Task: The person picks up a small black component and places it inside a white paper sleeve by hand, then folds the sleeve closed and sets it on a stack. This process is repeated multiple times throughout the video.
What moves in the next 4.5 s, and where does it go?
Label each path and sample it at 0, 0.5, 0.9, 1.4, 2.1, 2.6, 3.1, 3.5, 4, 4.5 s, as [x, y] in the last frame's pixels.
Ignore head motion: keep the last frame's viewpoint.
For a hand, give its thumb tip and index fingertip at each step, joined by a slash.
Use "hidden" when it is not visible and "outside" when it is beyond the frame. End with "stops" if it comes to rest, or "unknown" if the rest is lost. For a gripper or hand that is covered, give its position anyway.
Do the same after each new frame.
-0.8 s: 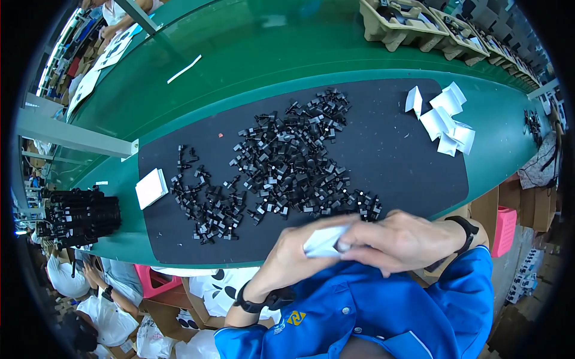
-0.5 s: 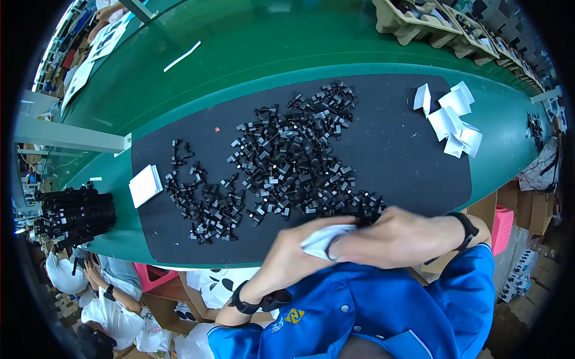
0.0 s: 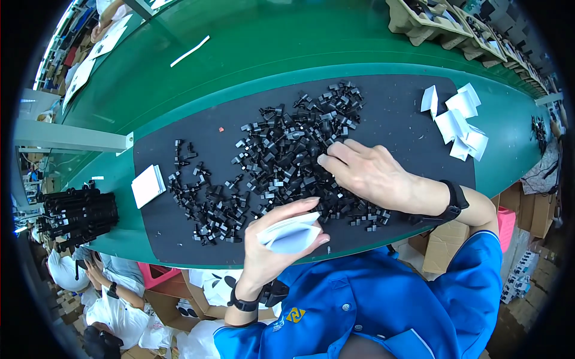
white paper sleeve: [293, 240] [333, 248] [355, 236] [355, 215] [375, 211] [367, 228] [430, 206] [484, 118] [487, 114] [487, 114]
stack of white paper sleeves: [287, 226] [323, 229] [346, 222] [300, 212] [321, 192] [330, 216] [297, 194] [338, 188] [361, 176] [356, 197]
small black component: [324, 154] [393, 231] hidden hidden hidden hidden hidden hidden hidden hidden
left hand: [322, 241]/[309, 202] [342, 239]/[346, 194] [358, 230]/[359, 174] [343, 222]/[297, 159] [351, 210]/[329, 153] [361, 220]/[322, 155] [298, 188]/[295, 160] [337, 175]/[335, 153] [375, 188]/[375, 176] [363, 205]/[365, 200]
right hand: [344, 173]/[328, 161] [379, 250]/[371, 237] [372, 251]/[370, 236] [375, 214]/[375, 182] [390, 209]/[380, 203] [370, 226]/[382, 217] [432, 200]/[436, 199] [493, 127]/[494, 125] [362, 207]/[379, 160] [356, 220]/[374, 175]

